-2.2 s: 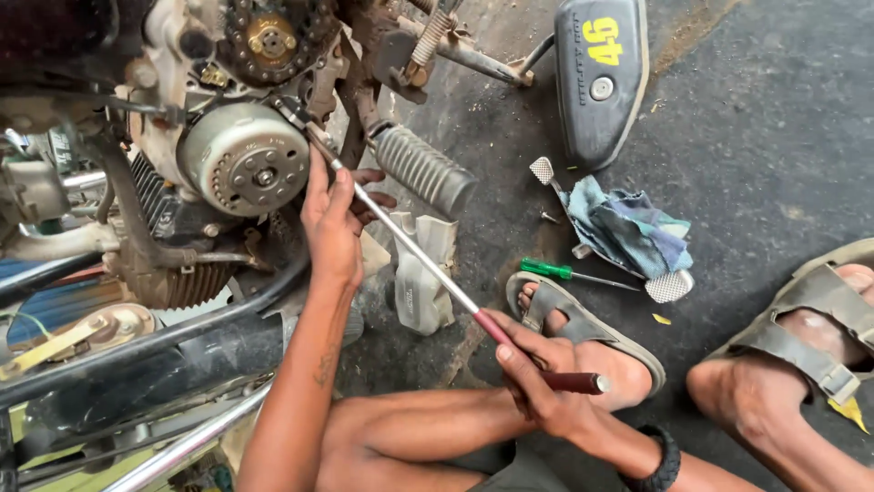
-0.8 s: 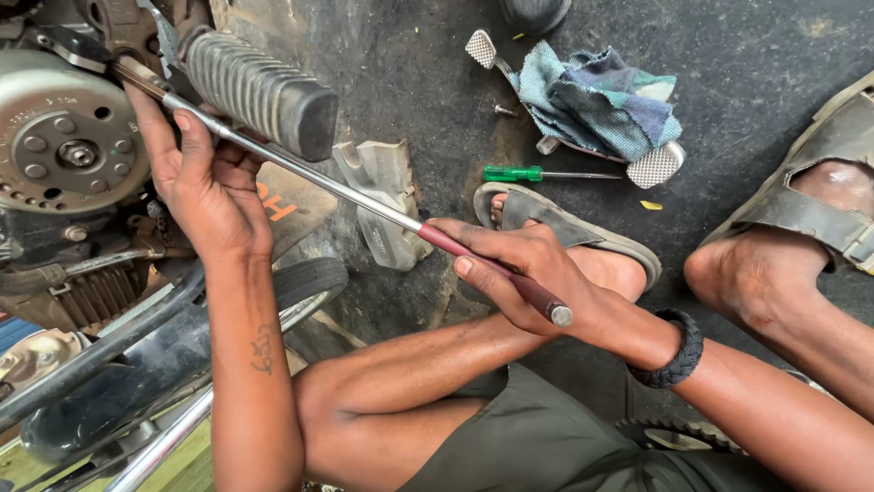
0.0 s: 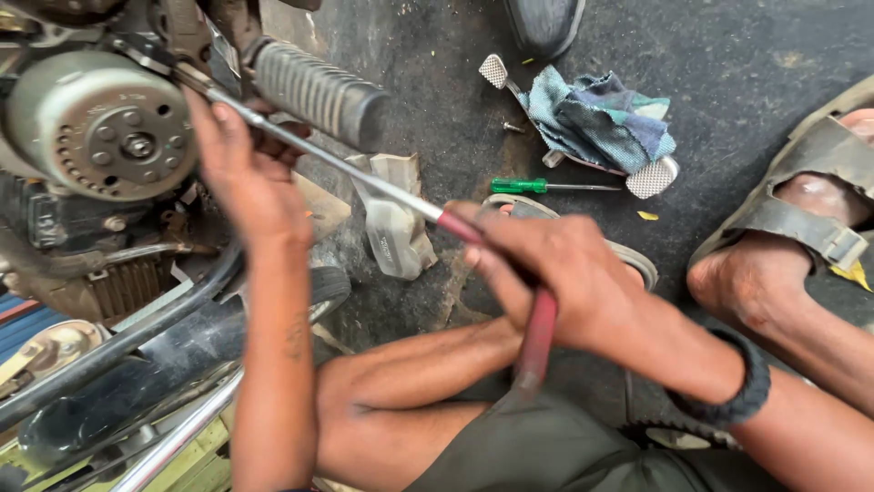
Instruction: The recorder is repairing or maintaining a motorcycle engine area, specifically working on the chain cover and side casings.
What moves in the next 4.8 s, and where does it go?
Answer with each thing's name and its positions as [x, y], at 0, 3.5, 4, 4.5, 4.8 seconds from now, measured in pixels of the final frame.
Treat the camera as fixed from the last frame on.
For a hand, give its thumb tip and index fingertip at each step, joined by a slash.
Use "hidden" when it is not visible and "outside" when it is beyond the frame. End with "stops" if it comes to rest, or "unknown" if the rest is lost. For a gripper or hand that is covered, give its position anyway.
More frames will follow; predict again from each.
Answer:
T-handle socket wrench with red grip: [403, 195] hidden hidden outside hidden
left hand: [222, 100]/[190, 65] [416, 37]/[452, 31] [420, 33]/[457, 27] [436, 61]/[465, 38] [365, 11]/[380, 10]

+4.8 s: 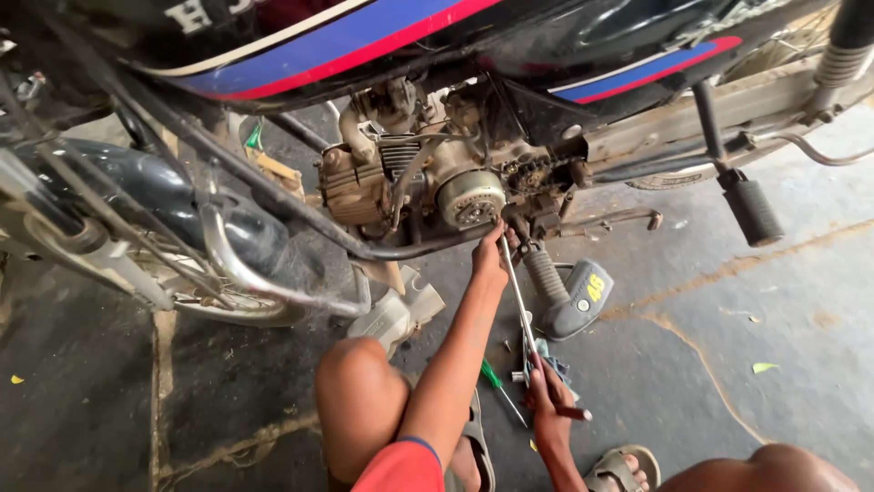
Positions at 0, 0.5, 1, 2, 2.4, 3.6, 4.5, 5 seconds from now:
T-handle socket wrench with red grip: [527, 332] [536, 433] [596, 405] [622, 425] stops
blue-green rag: [549, 372] [549, 372] [549, 372] [553, 395] [530, 360] [539, 272] [580, 318] [585, 317]
left hand: [500, 220]/[505, 226] [480, 263]/[487, 266] [502, 342]/[510, 356] [572, 443]/[563, 447] [522, 358]/[518, 362] [570, 321]/[568, 311] [574, 341]/[568, 308] [575, 334]/[562, 319]
right hand: [535, 373]/[534, 357] [534, 454]/[535, 380] [625, 384]/[626, 388] [527, 362]/[540, 357] [505, 345]/[518, 330] [563, 314]/[551, 300] [616, 293]/[588, 283] [594, 321]/[585, 309]

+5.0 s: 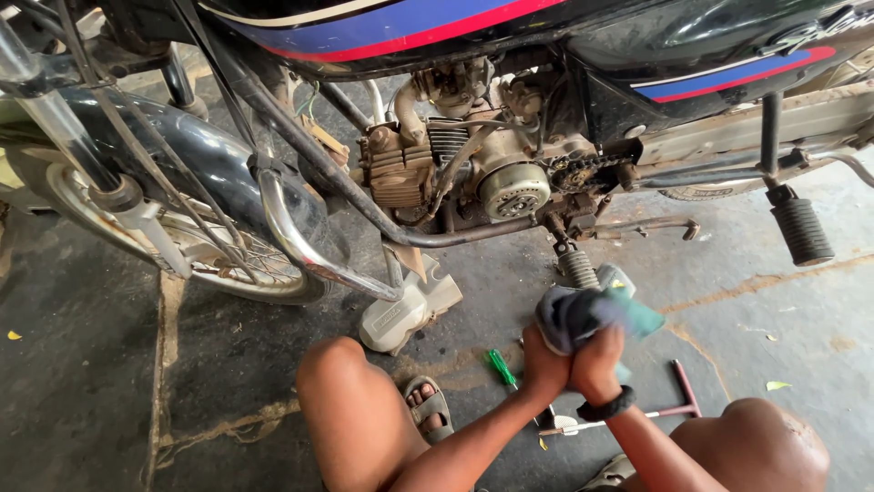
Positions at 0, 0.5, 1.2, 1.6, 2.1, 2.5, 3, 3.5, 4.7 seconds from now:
blue-green rag: [591, 317] [577, 325] [593, 320] [601, 310] [552, 395] [538, 405] [543, 403] [545, 398] [571, 416]
silver engine side cover: [408, 309] [408, 309] [408, 309] [408, 309] [408, 309] [408, 309] [408, 308] [413, 300] [532, 385]
left hand: [583, 331]/[570, 315] [567, 332]/[579, 326] [581, 332]/[584, 320] [589, 340]/[591, 320] [475, 332]/[479, 332] [443, 331]/[430, 310] [403, 343]/[363, 303] [412, 344]/[369, 306] [440, 398]/[457, 306]
right hand: [598, 322]/[589, 310] [553, 340]/[559, 298] [580, 326]/[587, 311] [633, 292]/[627, 285] [542, 378]/[545, 371] [520, 396]/[520, 371] [517, 406]/[517, 377] [508, 406]/[510, 377] [568, 327]/[584, 311]

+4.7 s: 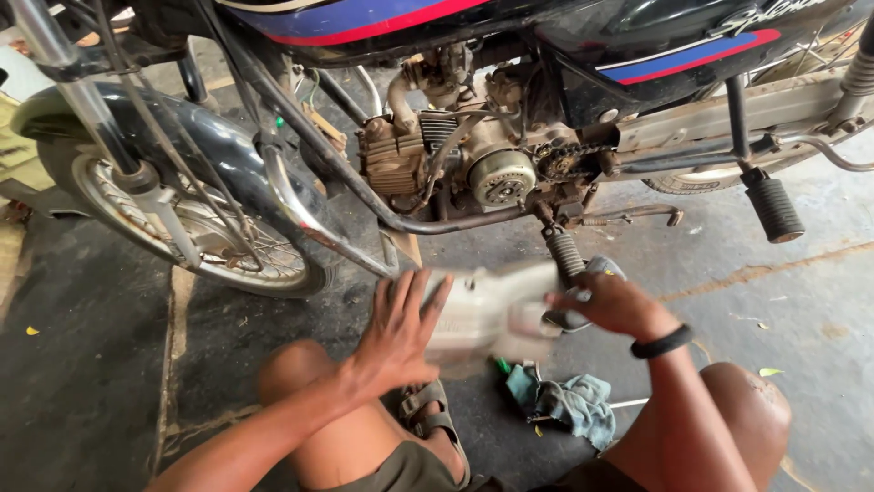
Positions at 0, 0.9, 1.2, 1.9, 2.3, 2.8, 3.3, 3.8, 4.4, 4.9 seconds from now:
silver engine side cover: [489, 317] [565, 177] [566, 162] [557, 163] [559, 171] [558, 169] [558, 166] [558, 161] [560, 163] [549, 168]
left hand: [430, 367]/[444, 278] [510, 225]/[529, 166] [510, 207]/[533, 166] [511, 222]/[526, 190] [511, 224]/[528, 192] [510, 216]/[526, 184] [511, 215]/[526, 183] [514, 216]/[529, 180] [532, 210]/[462, 207] [524, 195]/[495, 211]
right hand: [552, 303]/[570, 291] [612, 183]/[621, 182] [612, 173]/[623, 176] [601, 172]/[616, 175] [602, 178]/[617, 185] [598, 177]/[623, 184] [594, 175]/[635, 176] [581, 174]/[638, 166] [576, 173]/[641, 163] [571, 184]/[633, 171]

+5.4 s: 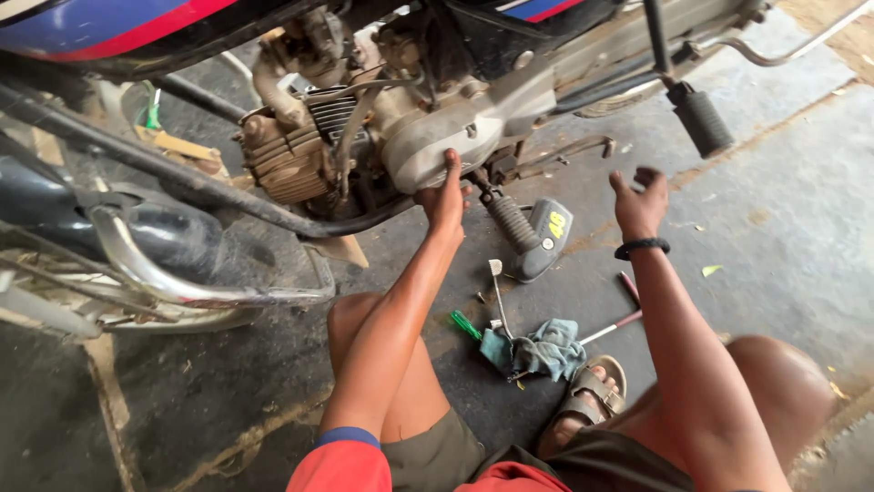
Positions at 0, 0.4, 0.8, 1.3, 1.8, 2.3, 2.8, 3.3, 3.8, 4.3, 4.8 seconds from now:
T-handle socket wrench with red grip: [597, 333] [597, 333] [597, 333] [597, 333] [597, 333] [597, 333] [597, 333] [597, 333] [605, 331] [660, 289] [648, 294]
blue-green rag: [535, 350] [535, 350] [535, 350] [526, 335] [527, 308] stops
right hand: [613, 174]/[642, 168] [621, 307]/[631, 317] [588, 324]/[610, 337] [539, 309]/[547, 315] [520, 362]/[515, 347] [517, 353]/[509, 347] [509, 361]/[497, 351] [500, 378]/[499, 361] [536, 335]/[523, 330] [661, 263]/[660, 253] [618, 294]/[621, 284]

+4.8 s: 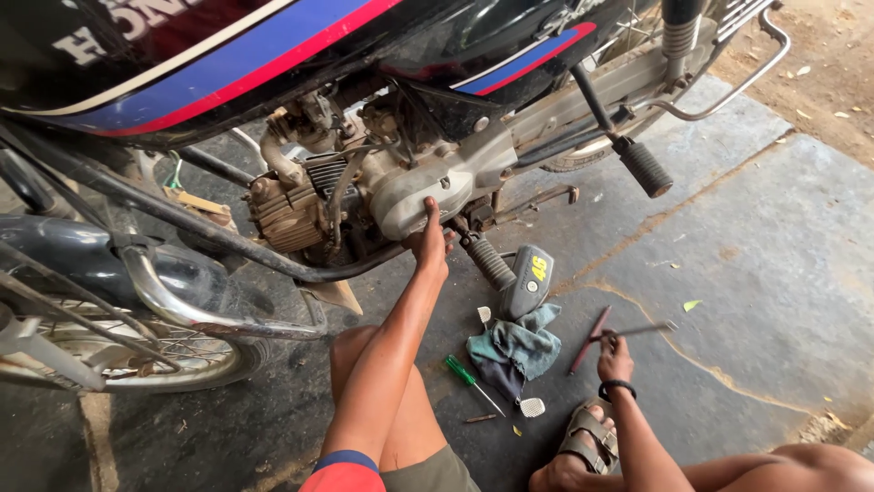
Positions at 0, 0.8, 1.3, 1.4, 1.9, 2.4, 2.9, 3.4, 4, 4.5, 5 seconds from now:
T-handle socket wrench with red grip: [621, 333] [725, 224] [512, 284] [503, 271] [482, 240] [481, 230] [488, 235] [491, 240] [489, 246] [498, 251] [484, 238]
left hand: [433, 198]/[417, 231] [437, 200]/[439, 224] [440, 206]/[457, 229] [440, 211]/[458, 228] [438, 203]/[477, 212] [437, 200]/[475, 199] [437, 198]/[475, 199] [435, 196]/[473, 197] [459, 199]/[491, 209] [499, 236]/[510, 238] [505, 232]/[513, 239]
right hand: [602, 339]/[605, 329] [657, 301]/[696, 205] [539, 340]/[535, 286] [535, 343]/[536, 283] [524, 323]/[524, 279] [519, 311]/[522, 270] [527, 308]/[529, 273] [545, 286]/[536, 277] [551, 272]/[535, 285] [579, 271]/[541, 288] [539, 340]/[576, 307]

